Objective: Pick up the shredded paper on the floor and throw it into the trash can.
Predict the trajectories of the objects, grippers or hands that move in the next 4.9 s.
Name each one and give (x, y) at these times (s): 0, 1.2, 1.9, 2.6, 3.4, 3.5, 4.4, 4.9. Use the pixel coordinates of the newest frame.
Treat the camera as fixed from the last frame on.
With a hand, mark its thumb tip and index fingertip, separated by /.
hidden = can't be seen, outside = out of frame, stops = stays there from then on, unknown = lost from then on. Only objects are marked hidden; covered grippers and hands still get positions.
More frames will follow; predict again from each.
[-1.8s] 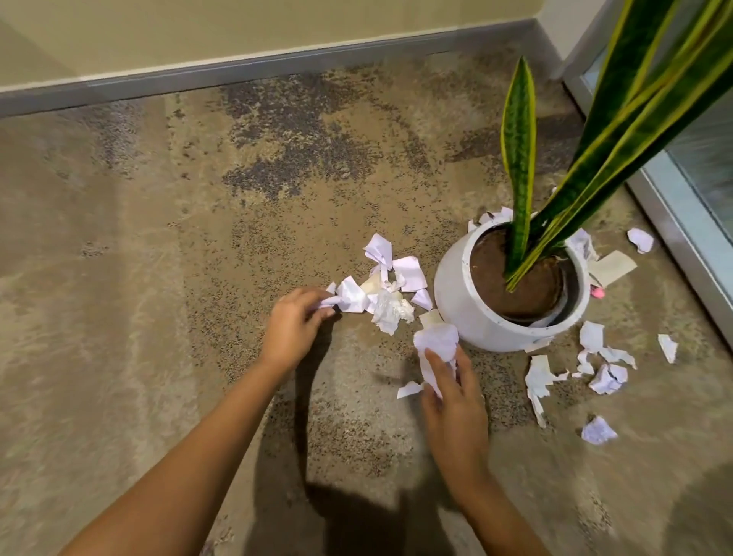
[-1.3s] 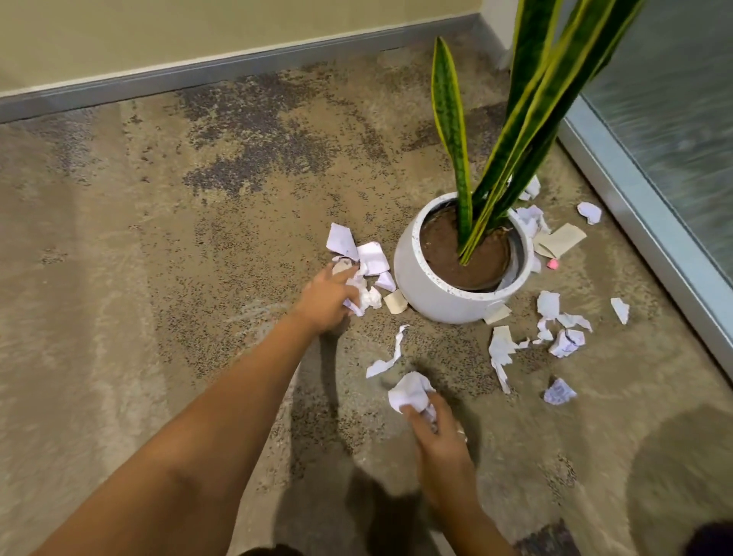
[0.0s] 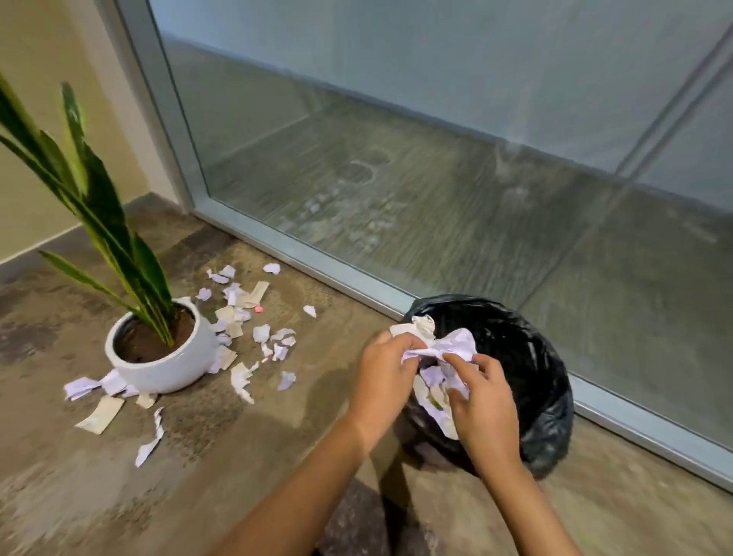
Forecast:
bunch of lilac and beige paper scraps: (105, 397) (105, 397) (105, 397) (98, 403) (105, 416) (122, 434) (135, 441) (138, 443)
left hand: (419, 353)/(432, 347) (109, 463)/(120, 443) (51, 497)/(36, 477) stops
right hand: (461, 392)/(450, 354) (206, 434)/(189, 431) (101, 453)/(130, 417) (82, 446)/(93, 429) (75, 448)/(102, 426) (97, 468)/(112, 439) (104, 395)/(99, 384) (136, 435)/(136, 426)

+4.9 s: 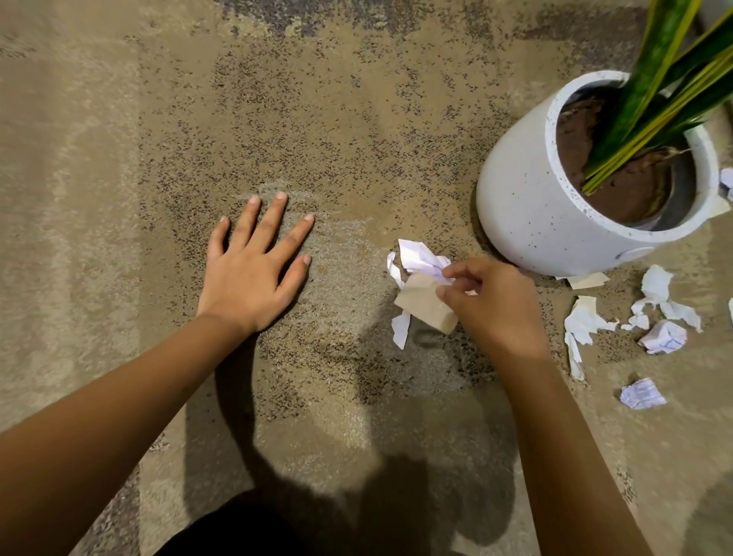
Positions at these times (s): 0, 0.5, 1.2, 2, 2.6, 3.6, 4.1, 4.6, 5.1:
bunch of lilac and beige paper scraps: (424, 289) (423, 282) (513, 362) (545, 447) outside outside outside hidden hidden
large bunch of white and beige paper scraps: (637, 319) (637, 319) (637, 319) (637, 319) (637, 319) (637, 319) (637, 319) (637, 319) (660, 271)
left hand: (302, 255)/(304, 214) (302, 256)/(304, 215) (306, 251)/(305, 216) (596, 477)/(604, 482) unknown
right hand: (440, 285)/(443, 268) (388, 325)/(388, 252) (523, 362)/(526, 361) (629, 489)/(654, 496) unknown

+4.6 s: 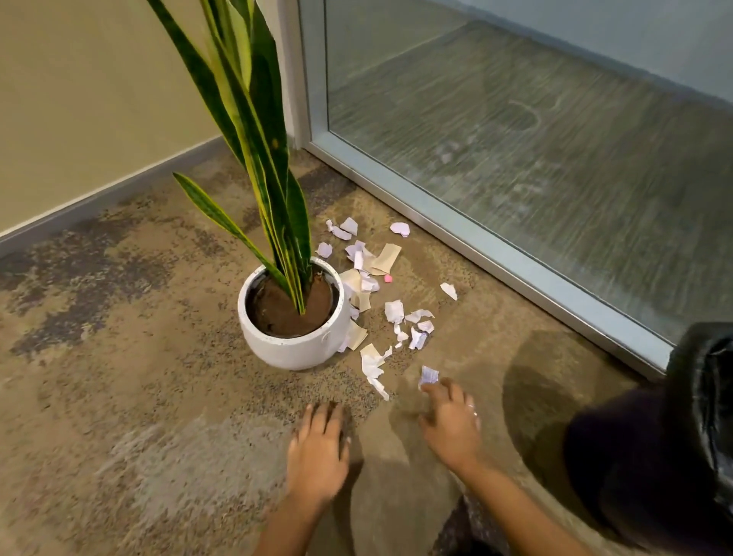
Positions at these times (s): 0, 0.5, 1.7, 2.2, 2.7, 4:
large bunch of white and beige paper scraps: (384, 310) (387, 306) (420, 318) (402, 307) (405, 302) (420, 333)
left hand: (347, 427)/(337, 393) (349, 403)/(329, 379) (349, 408)/(330, 379) stops
right hand: (419, 414)/(425, 382) (362, 352)/(363, 325) (371, 315)/(377, 288) (357, 297)/(356, 294) (363, 270)/(375, 243) (407, 367)/(414, 320)

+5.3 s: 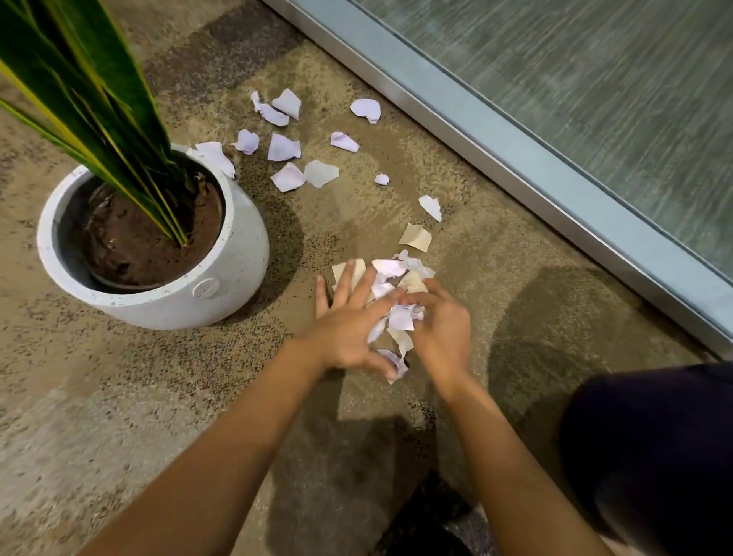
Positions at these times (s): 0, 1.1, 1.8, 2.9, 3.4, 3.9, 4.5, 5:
large bunch of white and beige paper scraps: (395, 307) outside outside stops
small bunch of paper scraps: hidden (442, 313) (442, 313) (414, 279) (376, 345) (365, 357) (430, 299) (586, 322)

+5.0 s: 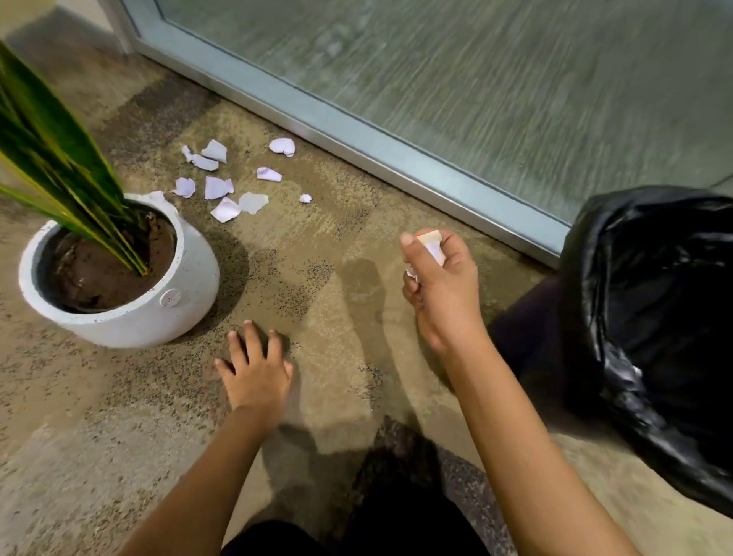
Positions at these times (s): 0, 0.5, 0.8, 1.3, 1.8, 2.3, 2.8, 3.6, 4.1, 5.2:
small bunch of paper scraps: (426, 249) (711, 295) (648, 335) hidden hidden hidden hidden hidden hidden hidden
bunch of lilac paper scraps: (225, 181) (225, 181) (225, 181) (225, 181) (225, 181) (205, 190) (216, 180) (224, 172) (237, 187) (282, 204)
left hand: (288, 360)/(270, 337) (351, 358)/(336, 315) (353, 358)/(336, 311) (317, 321)/(305, 301) (307, 266)/(300, 238) (305, 260)/(303, 263) (308, 267)/(301, 245) (305, 265)/(300, 245) (307, 267)/(298, 239) (303, 268)/(289, 251)
right hand: (410, 233)/(425, 239) (705, 243)/(682, 256) (710, 241)/(701, 215) (349, 228)/(334, 226) (268, 164)/(257, 156) (146, 214)/(111, 211) (188, 194)/(174, 195) (176, 209)/(157, 204) (216, 175)/(206, 166) (256, 175)/(263, 169)

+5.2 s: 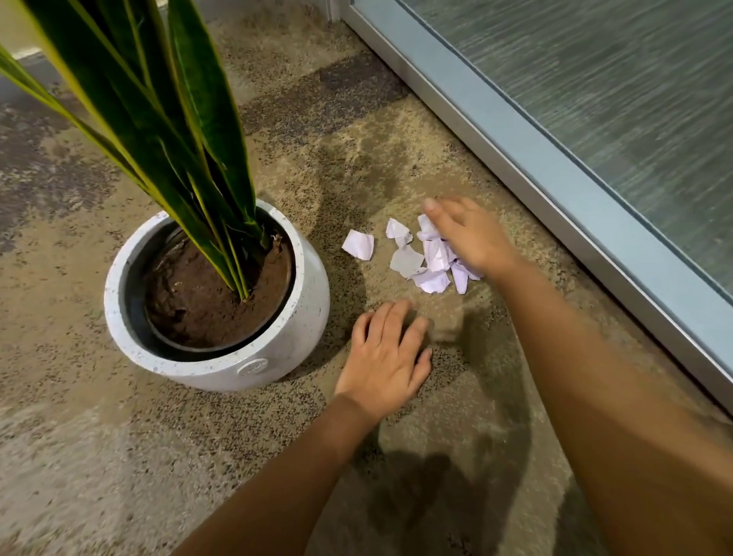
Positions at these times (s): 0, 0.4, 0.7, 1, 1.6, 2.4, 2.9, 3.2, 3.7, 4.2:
bunch of lilac paper scraps: (431, 254) (429, 265) (428, 272) (435, 293) (441, 382) outside hidden hidden outside outside
left hand: (424, 350)/(415, 320) (410, 301)/(400, 252) (423, 246)/(425, 225) (449, 319)/(430, 277) (445, 405)/(441, 368) outside unknown
right hand: (418, 213)/(424, 200) (419, 278)/(430, 237) (435, 284)/(442, 256) (442, 287)/(445, 264) (441, 390)/(442, 378) outside unknown

